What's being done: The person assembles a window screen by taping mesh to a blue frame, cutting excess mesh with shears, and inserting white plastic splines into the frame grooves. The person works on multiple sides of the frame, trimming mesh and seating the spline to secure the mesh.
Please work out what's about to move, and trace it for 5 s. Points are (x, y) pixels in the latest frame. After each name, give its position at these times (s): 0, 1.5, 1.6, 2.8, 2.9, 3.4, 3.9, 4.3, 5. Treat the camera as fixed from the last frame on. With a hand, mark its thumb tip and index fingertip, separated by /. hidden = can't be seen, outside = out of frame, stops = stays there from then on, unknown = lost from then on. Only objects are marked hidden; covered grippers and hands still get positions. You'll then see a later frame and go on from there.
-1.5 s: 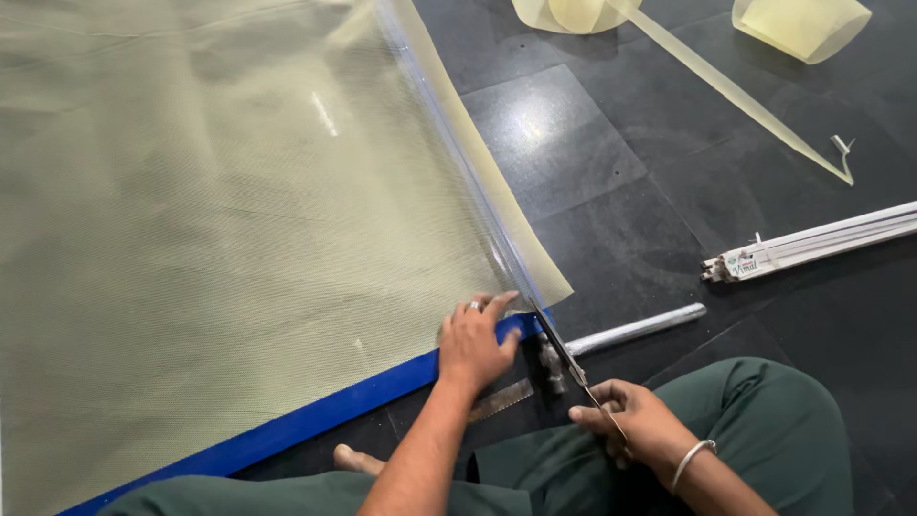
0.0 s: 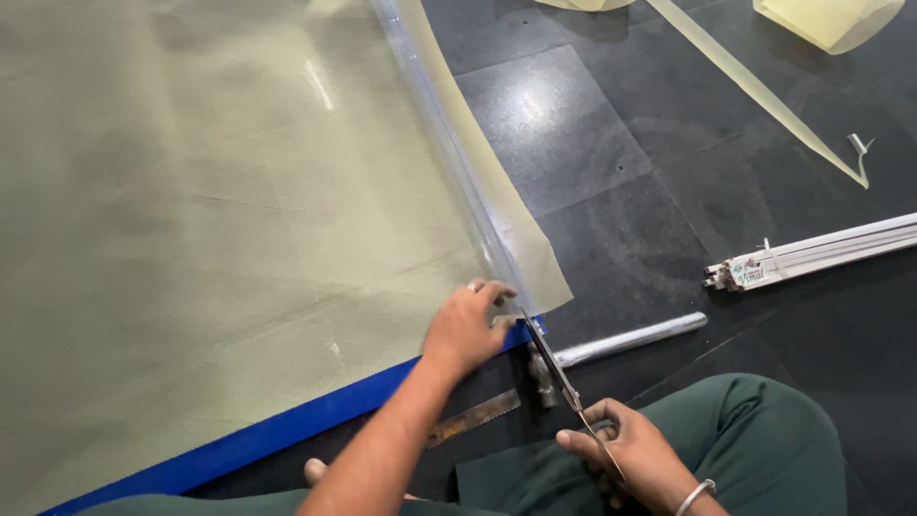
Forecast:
large metal shears with brass handles: (569, 394) (539, 375) (540, 376) (534, 355) (536, 356) (653, 309) (613, 227) stops
large pale yellow mesh sheet: (241, 208) (203, 189) (205, 186) (208, 179) (205, 176) (216, 169) (234, 148) stops
left hand: (509, 322)/(510, 297) (496, 312)/(489, 308) (496, 313)/(487, 306) (498, 312)/(490, 303) (497, 308)/(489, 299) (494, 296)/(482, 286) (502, 290)/(498, 284) (506, 294)/(497, 281) (496, 320)/(488, 283)
right hand: (559, 434)/(577, 432) (515, 415)/(544, 409) (517, 413)/(545, 410) (508, 390)/(535, 384) (510, 392)/(537, 387) (632, 347)/(673, 327) (612, 261)/(616, 248) (518, 320)/(520, 291) (496, 320)/(501, 292)

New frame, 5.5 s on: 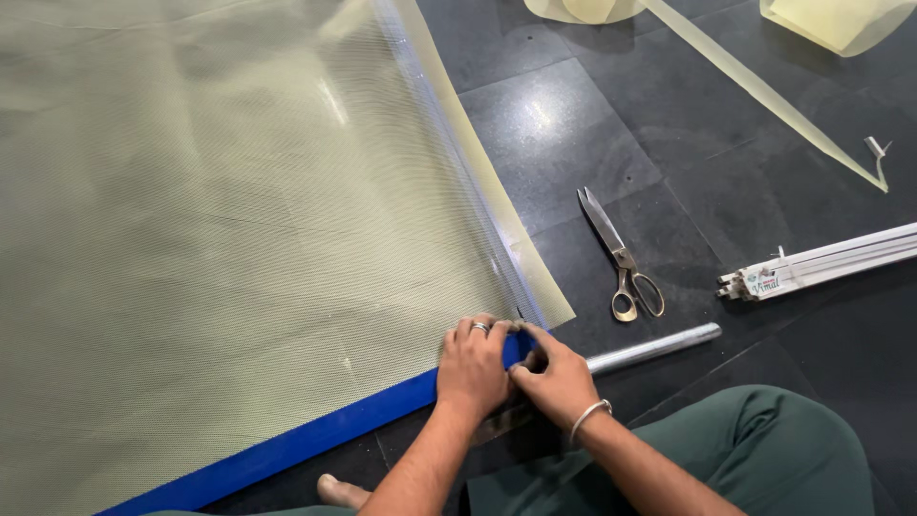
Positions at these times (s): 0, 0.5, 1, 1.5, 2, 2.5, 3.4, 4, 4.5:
large pale yellow mesh sheet: (246, 212) (246, 212) (246, 212) (246, 212) (246, 212) (264, 198) (277, 192) (280, 190) (250, 197)
left hand: (512, 366)/(505, 325) (514, 371)/(511, 332) (512, 359)/(509, 325) (507, 346)/(508, 320) (527, 369)/(514, 327) (530, 343)/(513, 314) (518, 329)/(498, 300) (521, 313)/(512, 312) (525, 341)/(517, 309)
right hand: (514, 369)/(519, 324) (510, 376)/(523, 323) (521, 370)/(521, 326) (526, 365)/(522, 325) (573, 333)/(575, 314) (556, 334)/(551, 306) (561, 336)/(553, 313) (560, 330)/(548, 311) (629, 292)/(640, 270)

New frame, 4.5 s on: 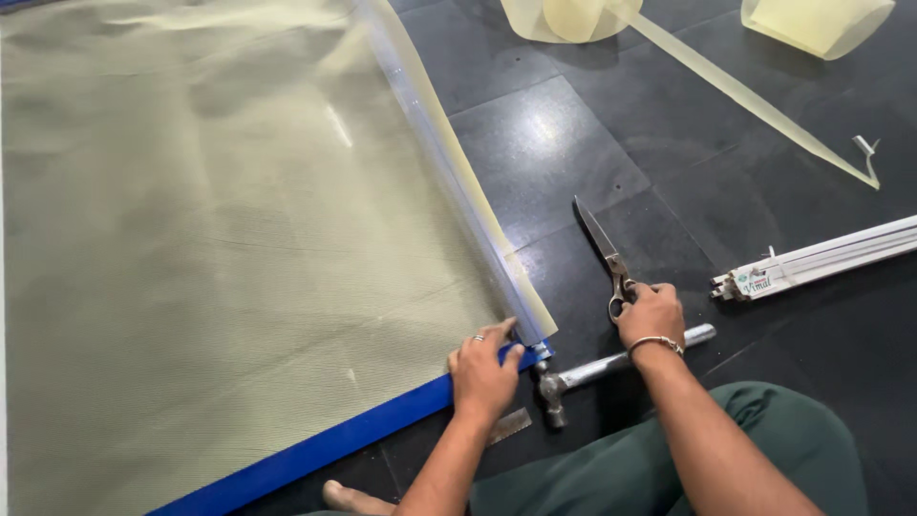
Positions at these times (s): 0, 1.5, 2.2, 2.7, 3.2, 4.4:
large metal shears with brass handles: (615, 264) (523, 385) (522, 383) (524, 383) (527, 383) (531, 389)
large pale yellow mesh sheet: (258, 226) (189, 250) (181, 248) (176, 249) (177, 247) (166, 251)
left hand: (520, 350)/(512, 320) (464, 330)/(465, 304) (471, 339)/(470, 312) stops
right hand: (618, 300)/(628, 278) (492, 436)/(519, 424) (493, 422)/(511, 420) (495, 430)/(518, 421) (495, 424)/(525, 401) (499, 433)/(530, 415)

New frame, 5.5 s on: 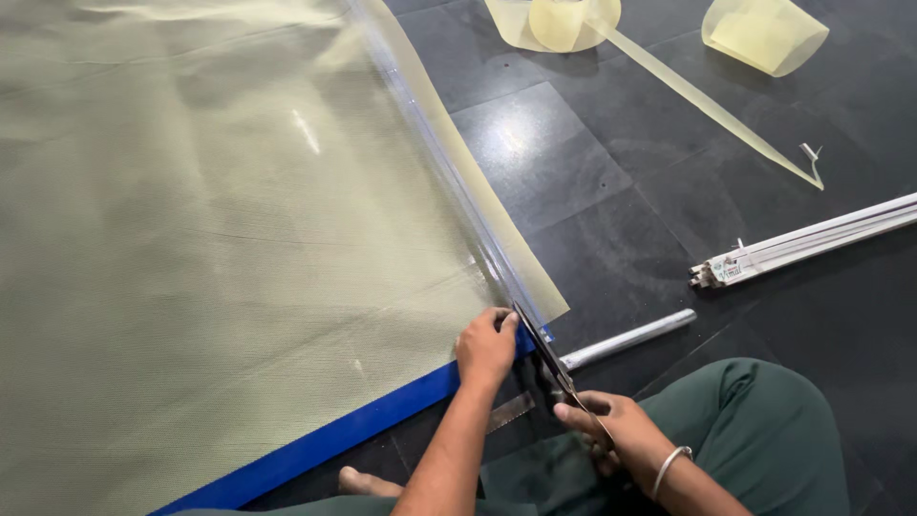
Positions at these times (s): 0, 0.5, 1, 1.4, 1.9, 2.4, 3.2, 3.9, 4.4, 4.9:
large metal shears with brass handles: (560, 376) (582, 392) (593, 389) (585, 382) (560, 357) (562, 363) (556, 360) (599, 337) stops
large pale yellow mesh sheet: (232, 234) (257, 224) (277, 222) (274, 224) (266, 228) (264, 228) (250, 231) (249, 228) (271, 219) (286, 211)
left hand: (514, 315)/(508, 314) (525, 313)/(514, 318) (534, 316)/(521, 321) (528, 313)/(520, 317) (525, 313)/(519, 318) (523, 314)/(519, 318) (513, 312)/(514, 318) stops
right hand: (559, 408)/(559, 414) (582, 420)/(585, 434) (593, 414)/(598, 435) (583, 408)/(583, 422) (556, 380)/(558, 389) (552, 396)/(555, 399) (553, 389)/(550, 392) (621, 342)/(613, 361) (620, 336)/(605, 360) (618, 345)/(604, 363)

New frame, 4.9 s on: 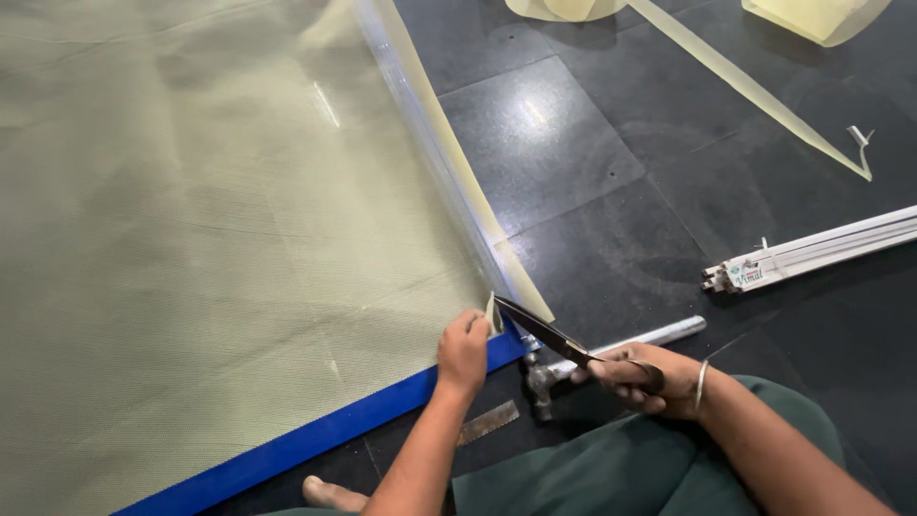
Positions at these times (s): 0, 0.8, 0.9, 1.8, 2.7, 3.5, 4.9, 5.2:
large metal shears with brass handles: (575, 351) (539, 382) (535, 382) (538, 371) (514, 341) (507, 329) (525, 339) (515, 330)
large pale yellow mesh sheet: (238, 214) (219, 224) stops
small pale mesh offcut: (491, 314) (521, 444) stops
left hand: (483, 317)/(489, 318) (472, 265)/(505, 241) (467, 265)/(502, 240) (436, 270)/(458, 232) (409, 348)/(410, 307) (409, 346)/(405, 305) (414, 351)/(408, 306) (416, 352)/(412, 307)
right hand: (592, 366)/(580, 382) (519, 427)/(547, 417) (517, 426)/(546, 416) (512, 408)/(545, 380) (492, 390)/(523, 334) (488, 382)/(513, 323) (499, 399)/(536, 336) (490, 381)/(526, 333)

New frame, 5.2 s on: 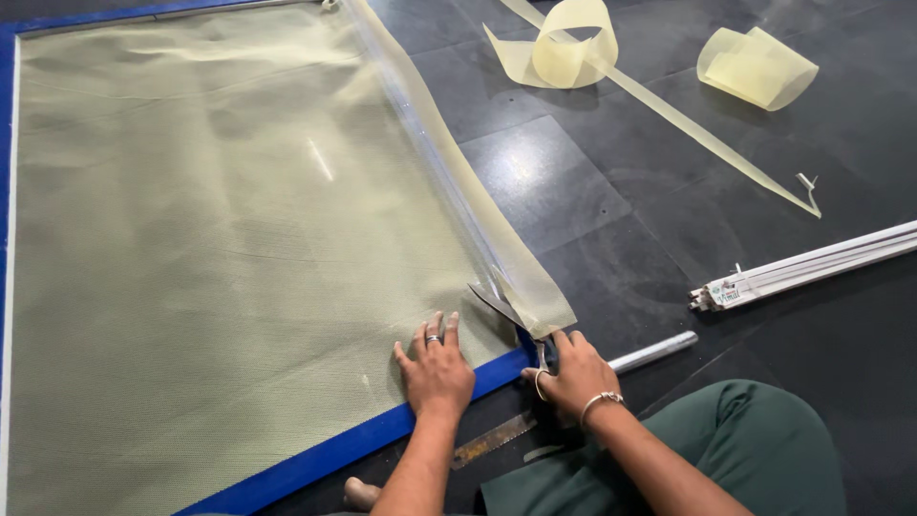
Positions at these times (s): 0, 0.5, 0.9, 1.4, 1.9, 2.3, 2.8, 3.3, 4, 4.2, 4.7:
large metal shears with brass handles: (537, 338) (537, 331) (598, 322) (630, 295) (645, 302) stops
large pale yellow mesh sheet: (248, 252) (248, 252) (248, 252) (248, 252) (275, 248) stops
left hand: (456, 354)/(450, 314) (458, 352)/(451, 313) (496, 360)/(479, 332) (525, 325)/(519, 305) (520, 302)/(512, 305) (518, 307)/(514, 312) (535, 330)/(524, 323) (544, 336)/(525, 322) (548, 340)/(523, 321) (551, 344)/(530, 317) (544, 327)/(528, 316)
right hand: (524, 374)/(552, 334) (528, 359)/(549, 325) (616, 359)/(623, 315) (624, 310)/(631, 282) (547, 334)/(551, 306) (543, 326)/(544, 311) (545, 337)/(546, 308) (553, 332)/(548, 304) stops

